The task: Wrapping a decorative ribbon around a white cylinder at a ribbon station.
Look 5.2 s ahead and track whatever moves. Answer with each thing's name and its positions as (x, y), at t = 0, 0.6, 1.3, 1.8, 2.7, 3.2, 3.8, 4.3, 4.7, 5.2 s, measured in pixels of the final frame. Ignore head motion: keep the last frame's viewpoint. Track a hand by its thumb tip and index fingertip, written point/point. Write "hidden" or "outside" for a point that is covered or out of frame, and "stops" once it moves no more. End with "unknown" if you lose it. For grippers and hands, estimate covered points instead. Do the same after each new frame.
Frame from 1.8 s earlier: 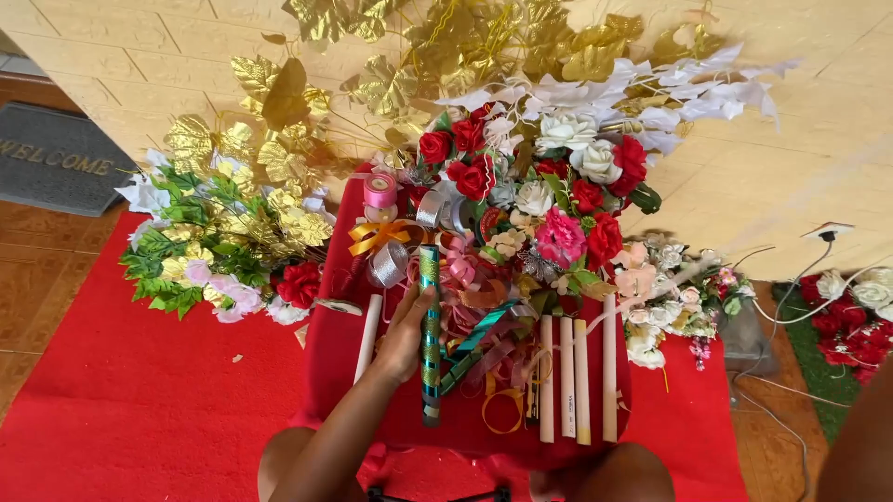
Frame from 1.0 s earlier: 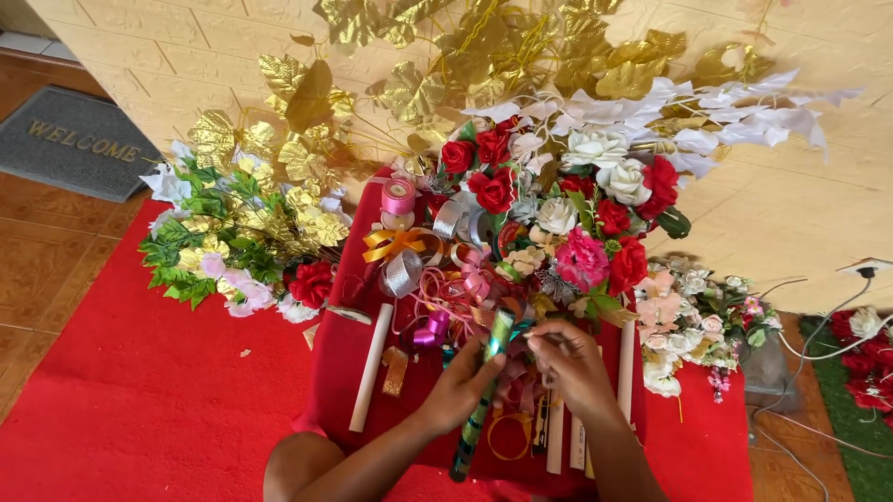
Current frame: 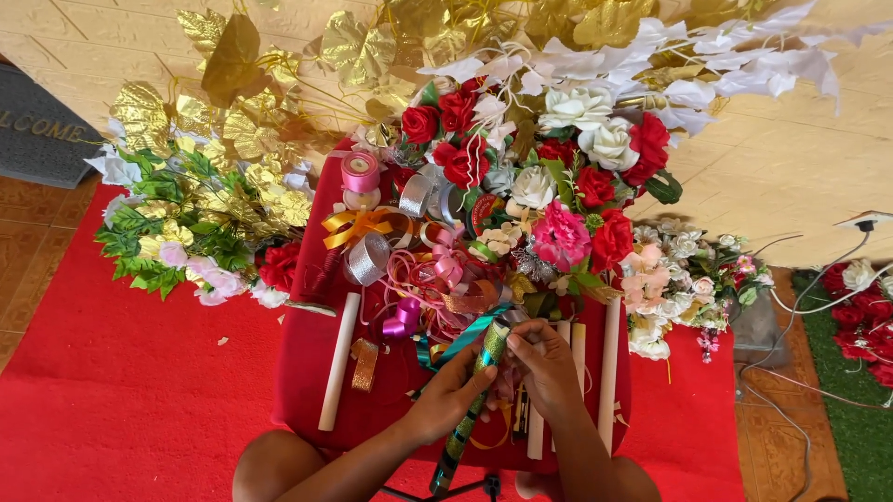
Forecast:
green-gold ribbon-wrapped cylinder: (469, 407) (470, 407) (468, 405) (466, 405) (457, 410) (456, 409) (453, 409) stops
thin sheer pale ribbon: (507, 329) (504, 331) (502, 329) (502, 329) (484, 342) (482, 344) stops
left hand: (492, 369)/(505, 345) (493, 370)/(498, 334) (492, 369)/(495, 339) (492, 370)/(493, 338) (476, 346)/(495, 351) (474, 345)/(490, 363) (466, 336)/(481, 378) (459, 333)/(472, 380) stops
right hand: (517, 341)/(518, 336) (512, 340)/(519, 336) (509, 339)/(508, 321) (508, 339)/(507, 322) (487, 353)/(490, 339) (483, 355)/(486, 342) (490, 357)/(487, 332) (500, 355)/(500, 337) (496, 358)/(493, 342) (495, 356)/(493, 342)

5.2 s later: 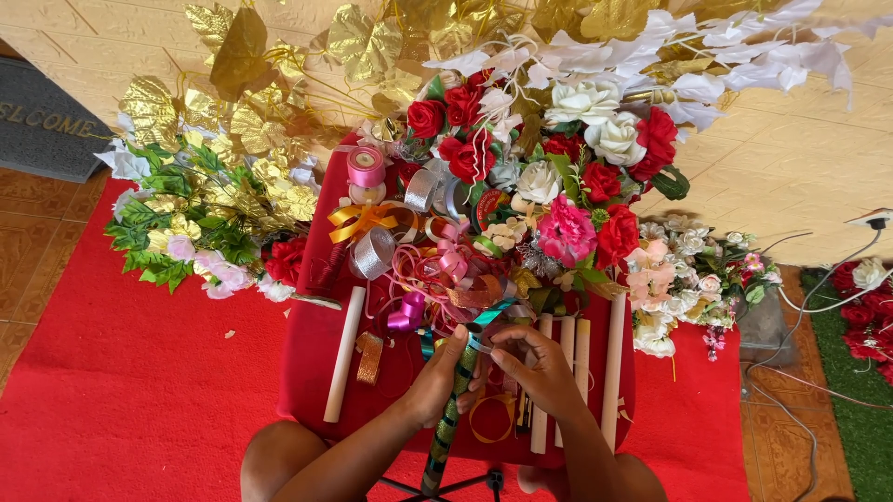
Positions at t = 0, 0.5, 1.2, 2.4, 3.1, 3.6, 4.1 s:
green-gold ribbon-wrapped cylinder: (449, 409) (445, 411) (428, 380) (454, 389) stops
thin sheer pale ribbon: (481, 347) (479, 341) (448, 366) (502, 327) stops
left hand: (458, 327)/(473, 378) (450, 319)/(468, 368) (401, 278)/(438, 329) (487, 350)/(495, 334) stops
right hand: (497, 355)/(496, 341) (490, 356)/(488, 334) (440, 415)/(429, 386) (506, 347)/(507, 330) (513, 345)/(506, 348) stops

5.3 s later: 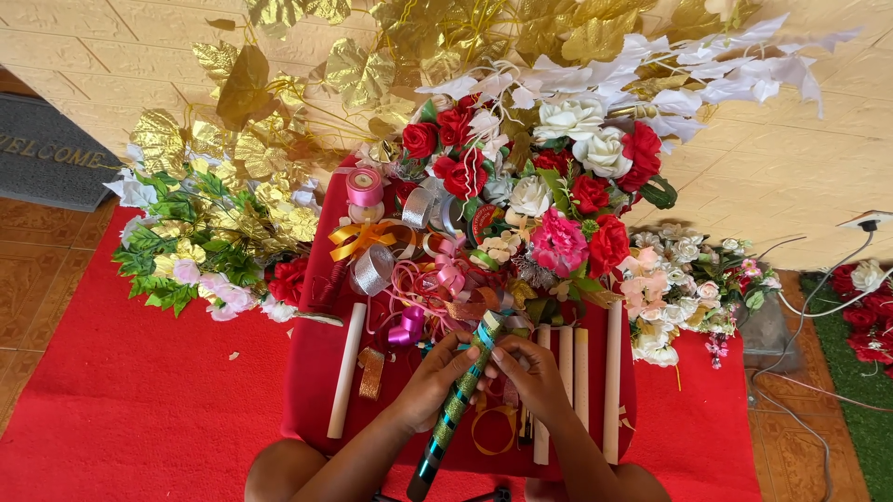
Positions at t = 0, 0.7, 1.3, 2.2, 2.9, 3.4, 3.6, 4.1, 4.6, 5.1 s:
green-gold ribbon-wrapped cylinder: (455, 404) (435, 382) (417, 367) (422, 367) (423, 358) (423, 360) (422, 359) (425, 359) (420, 366) (418, 368)
thin sheer pale ribbon: (491, 344) (479, 333) (470, 322) (470, 325) (470, 325) (469, 326) (468, 327) (467, 330) (464, 335) (462, 337)
left hand: (475, 353)/(483, 348) (455, 340)/(456, 326) (428, 319)/(431, 312) (429, 321)/(441, 318) (428, 318)/(432, 308) (438, 328)/(433, 309) (435, 324)/(438, 312) (439, 332)/(434, 311) (417, 314)/(434, 308) (419, 315)/(434, 314)

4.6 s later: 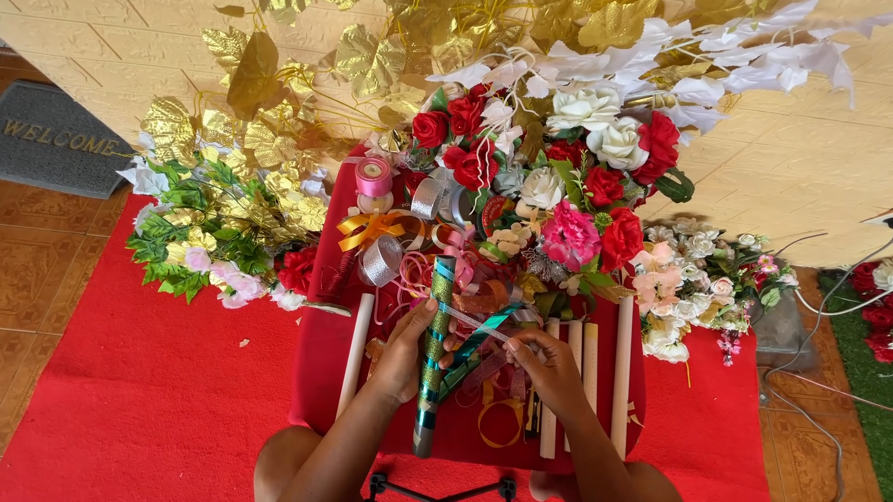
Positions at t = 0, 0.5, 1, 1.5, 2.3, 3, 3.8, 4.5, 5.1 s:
green-gold ribbon-wrapped cylinder: (434, 356) (432, 358) (433, 353) (439, 350) (442, 347) (443, 349) (447, 345) (450, 340) (450, 338)
left hand: (432, 304)/(449, 297) (433, 304)/(449, 304) (453, 325)/(454, 309) (447, 318)/(452, 310) (448, 319)/(458, 310) (457, 326)/(458, 309) stops

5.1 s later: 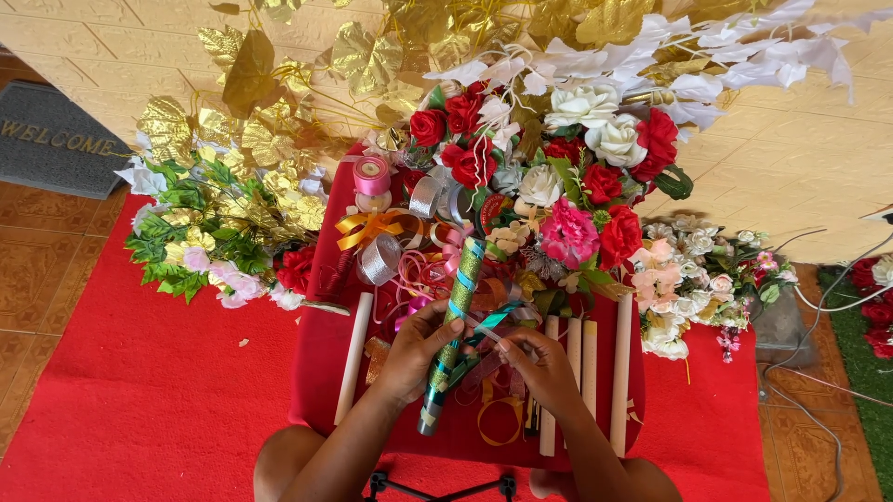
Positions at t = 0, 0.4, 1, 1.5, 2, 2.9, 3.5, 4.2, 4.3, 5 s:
green-gold ribbon-wrapped cylinder: (451, 336) (452, 338) (456, 329) (454, 329) (456, 330) (461, 326) stops
left hand: (460, 327)/(465, 308) (460, 326)/(465, 307) (459, 324)/(467, 309) (448, 315)/(463, 307) (459, 323)/(469, 315) (470, 331)/(473, 310) (453, 310)/(468, 305) (454, 310)/(466, 304) (454, 310)/(465, 304) (466, 321)/(469, 305)
right hand: (504, 347)/(497, 348) (503, 347)/(496, 348) (503, 346)/(495, 347) (502, 346)/(496, 347) (503, 346)/(496, 346) (501, 346)/(496, 348) (497, 348)/(493, 353) (503, 362)/(502, 367) (501, 364)/(500, 370) (502, 353)/(498, 355)

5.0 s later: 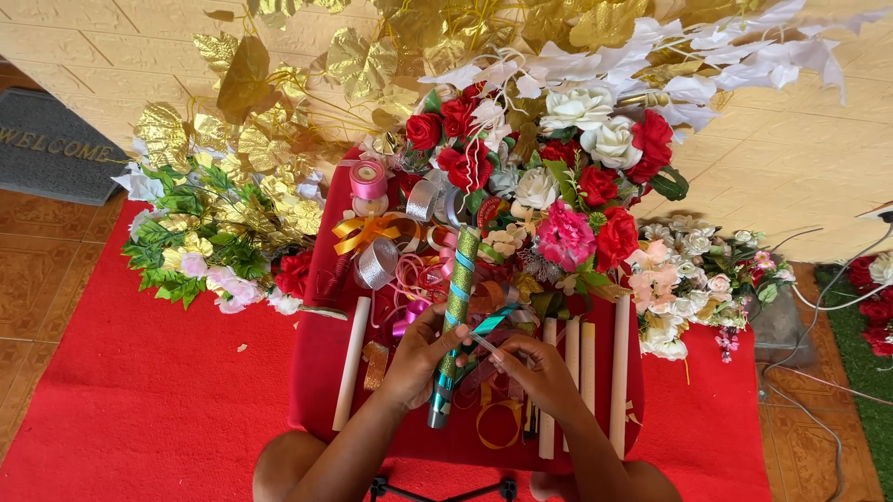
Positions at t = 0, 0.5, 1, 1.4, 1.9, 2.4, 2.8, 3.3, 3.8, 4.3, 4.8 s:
green-gold ribbon-wrapped cylinder: (453, 328) (460, 321) (460, 323) (463, 322) (468, 324) (469, 322) (464, 316) (464, 315) (460, 313) (454, 305) (447, 300)
left hand: (460, 327)/(463, 311) (459, 325)/(466, 313) (466, 331)/(470, 313) (459, 324)/(469, 311) (468, 334)/(474, 313) (473, 339)/(474, 314) (463, 327)/(472, 311) (454, 320)/(466, 310) (458, 320)/(462, 305) (442, 309)/(463, 305) (443, 311)/(452, 298)

